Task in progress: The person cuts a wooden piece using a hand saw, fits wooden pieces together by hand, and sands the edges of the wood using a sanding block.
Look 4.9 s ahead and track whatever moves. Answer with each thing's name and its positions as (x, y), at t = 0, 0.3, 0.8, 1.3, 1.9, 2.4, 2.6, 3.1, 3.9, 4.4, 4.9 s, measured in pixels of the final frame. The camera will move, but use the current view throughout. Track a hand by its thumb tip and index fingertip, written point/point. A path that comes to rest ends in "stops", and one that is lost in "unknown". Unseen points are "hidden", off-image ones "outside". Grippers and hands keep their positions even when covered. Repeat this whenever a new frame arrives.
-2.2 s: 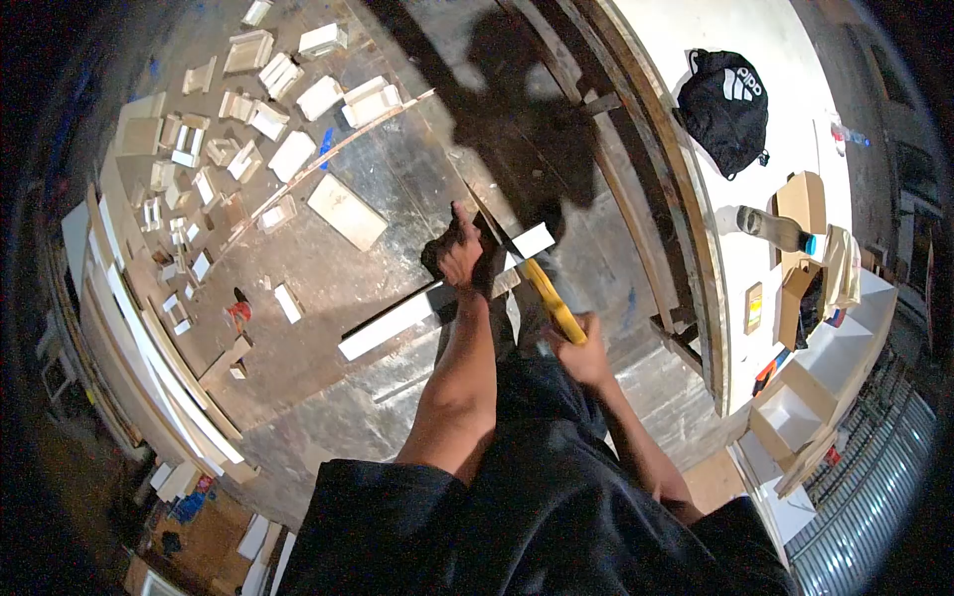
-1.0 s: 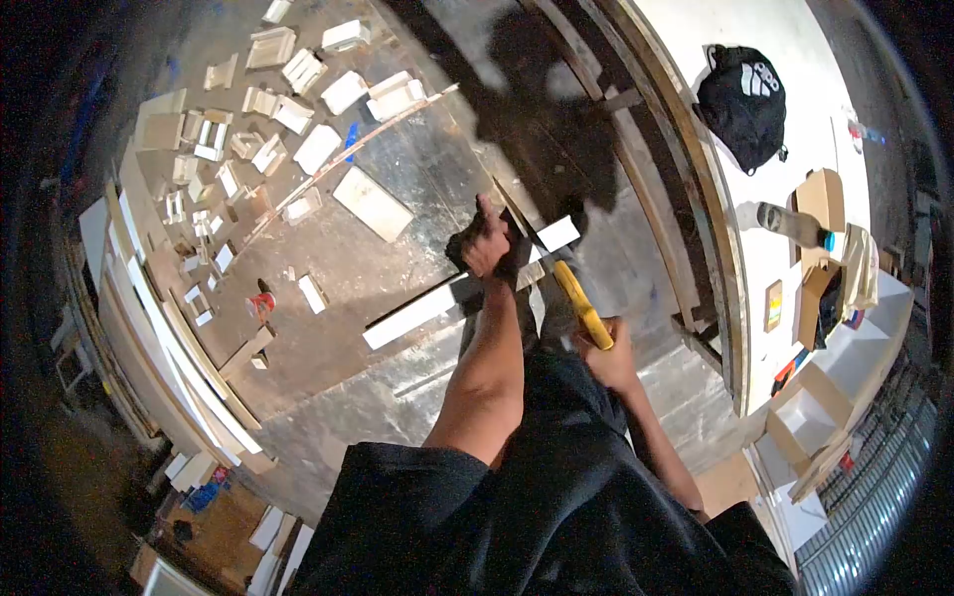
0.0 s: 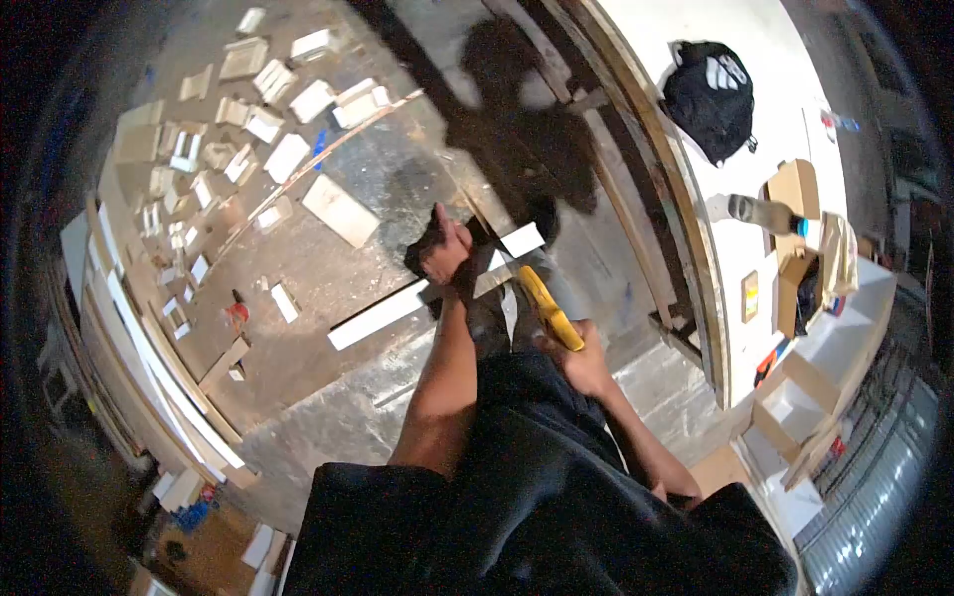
yellow-handled hand saw: (531, 280) (523, 276) (525, 273) (532, 279) (540, 285) (526, 267) (521, 266) (519, 259) (537, 264) (531, 262) (532, 272)
long white wooden strip: (434, 289) (428, 290) (431, 289) (435, 286) (432, 280) (422, 265) (421, 266) stops
left hand: (454, 226)/(439, 205) (463, 220)/(442, 201) (455, 222)/(437, 200) (451, 227)/(437, 202) (458, 238)/(443, 210) (454, 203)/(437, 180) (451, 207)/(435, 182) (456, 200)/(442, 176) (450, 207)/(441, 184) stops
right hand: (540, 345)/(550, 349) (539, 337)/(550, 344) (539, 334)/(550, 337) (546, 344)/(563, 339) (548, 342)/(557, 345) (538, 321)/(552, 333) (535, 317)/(548, 330) (525, 321)/(552, 311) (565, 325)/(586, 309) (561, 327)/(568, 327) (550, 344)/(567, 328)

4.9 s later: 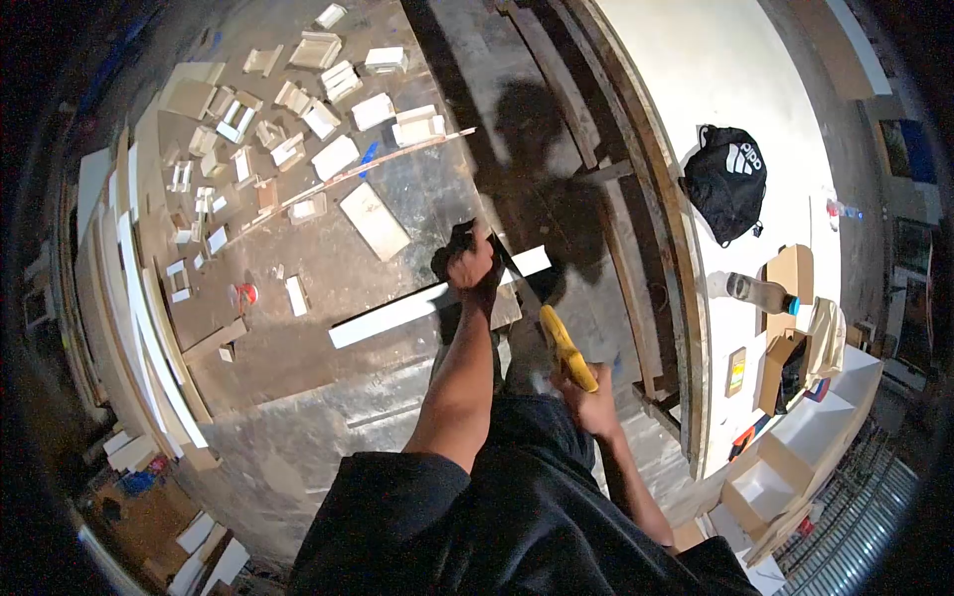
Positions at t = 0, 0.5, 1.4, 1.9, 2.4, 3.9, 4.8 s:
yellow-handled hand saw: (547, 314) (549, 313) (562, 347) (565, 332) (548, 315) (551, 325) (569, 342)
right hand: (554, 382)/(569, 371) (559, 376)/(566, 386) (579, 425)/(594, 407) (576, 399)/(575, 398) (558, 385)/(571, 377) (560, 392)/(583, 385) (580, 410)/(587, 403)

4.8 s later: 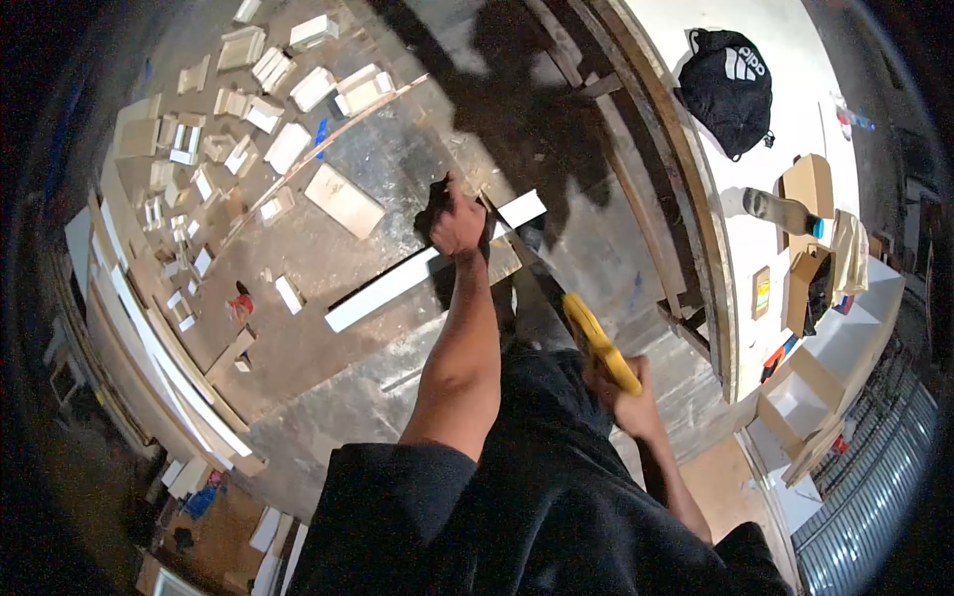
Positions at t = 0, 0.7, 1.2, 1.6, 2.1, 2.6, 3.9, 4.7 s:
yellow-handled hand saw: (568, 299) (568, 273) (562, 276) (554, 286) (584, 303) (565, 284) (546, 285) (540, 297)
left hand: (458, 197)/(450, 171) (456, 194)/(448, 169) (458, 192)/(448, 168) (456, 194)/(450, 170) (456, 194)/(446, 168) (458, 196)/(447, 174) (468, 197)/(451, 174) (460, 199)/(448, 191)
right hand: (588, 377)/(596, 366) (594, 329)/(603, 337) (583, 342)/(601, 358) (567, 360)/(588, 366) (604, 377)/(622, 365) (594, 365)/(603, 353) (563, 339)/(572, 342) (548, 353)/(559, 367)

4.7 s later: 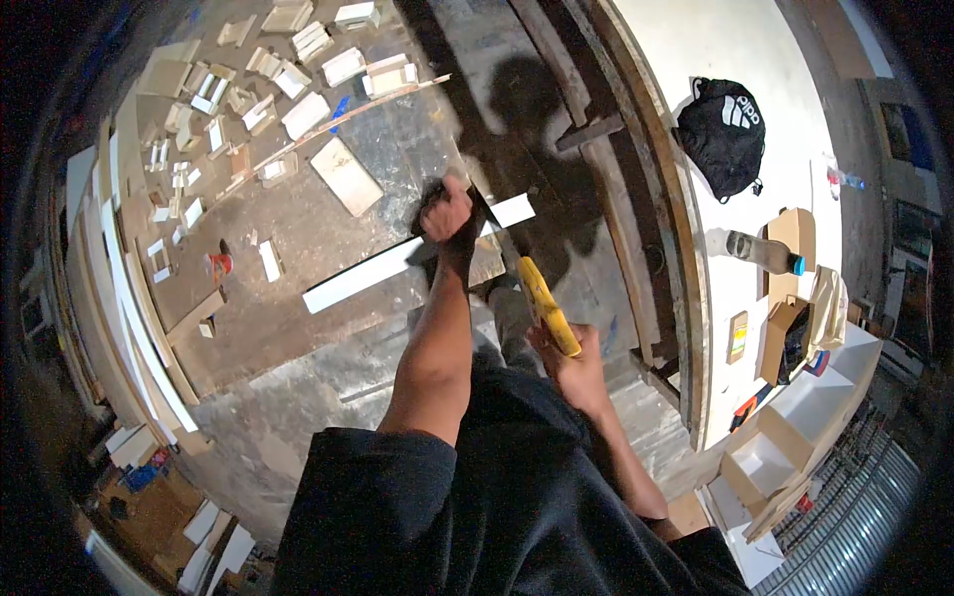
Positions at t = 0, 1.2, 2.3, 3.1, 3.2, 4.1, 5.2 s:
yellow-handled hand saw: (528, 274) (528, 248) (526, 244) (546, 274) (536, 267) (536, 264) (543, 288)
left hand: (458, 194)/(448, 185) (458, 183)/(451, 175) (442, 178)/(437, 165) (443, 184)/(436, 172) (442, 174)/(436, 162) (442, 177)/(436, 165) (442, 181)/(431, 170)
right hand: (530, 333)/(539, 350) (540, 320)/(543, 329) (535, 321)/(538, 329) (555, 370)/(567, 350) (557, 343)/(574, 326) (550, 337)/(553, 339) (546, 352)/(552, 359)

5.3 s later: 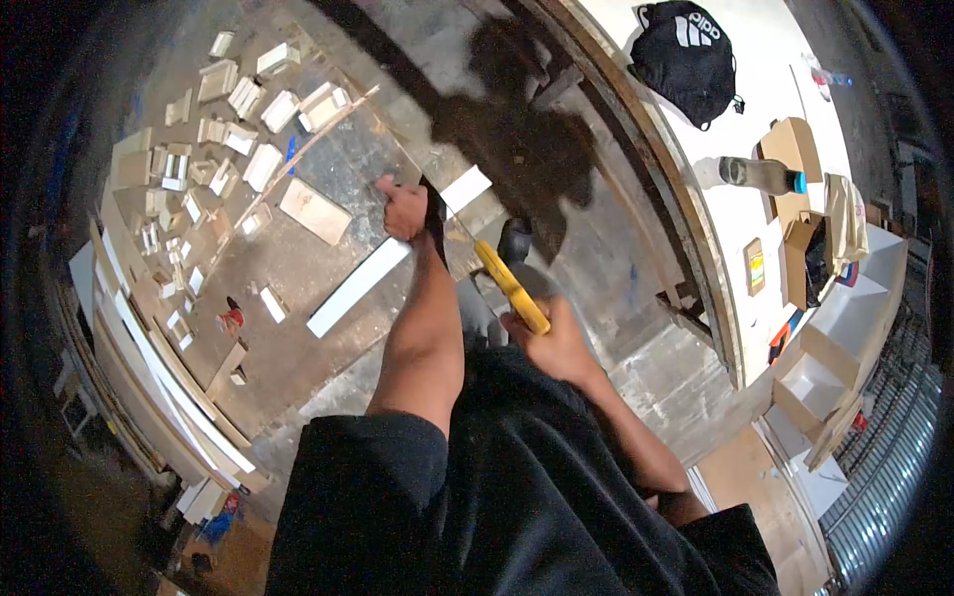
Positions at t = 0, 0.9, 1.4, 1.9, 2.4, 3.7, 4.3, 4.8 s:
yellow-handled hand saw: (487, 256) (490, 239) (497, 253) (483, 242) (485, 244) (488, 247) (495, 242) (496, 235)
right hand: (519, 320)/(532, 328) (525, 297)/(529, 288) (524, 318)/(528, 323) (504, 307)/(520, 299) (512, 308)/(531, 296) (519, 313)/(542, 298) (512, 305)/(542, 289) (516, 281)/(537, 296)

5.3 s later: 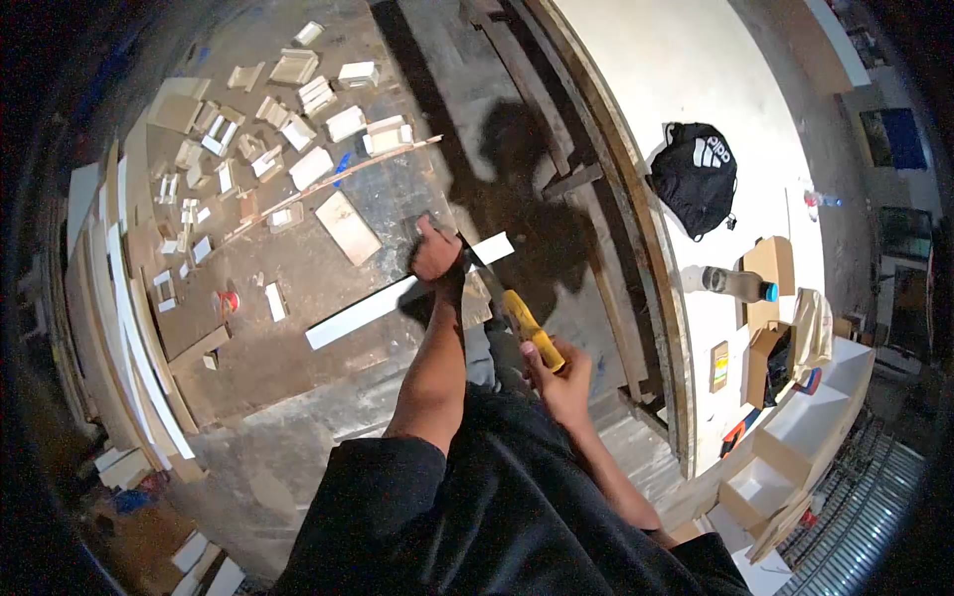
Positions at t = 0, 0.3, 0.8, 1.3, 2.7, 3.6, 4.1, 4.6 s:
yellow-handled hand saw: (510, 304) (504, 313) (509, 307) (524, 320) (508, 298) (514, 312) (520, 319) (518, 322)
left hand: (439, 233)/(423, 221) (459, 242)/(437, 224) (442, 234)/(433, 221) stops
right hand: (524, 345)/(529, 360) (517, 346)/(525, 362) (512, 351)/(545, 357) (536, 383)/(554, 376) (519, 351)/(543, 346) (522, 376)/(539, 372) (527, 375)/(546, 370) (530, 387)/(551, 378)

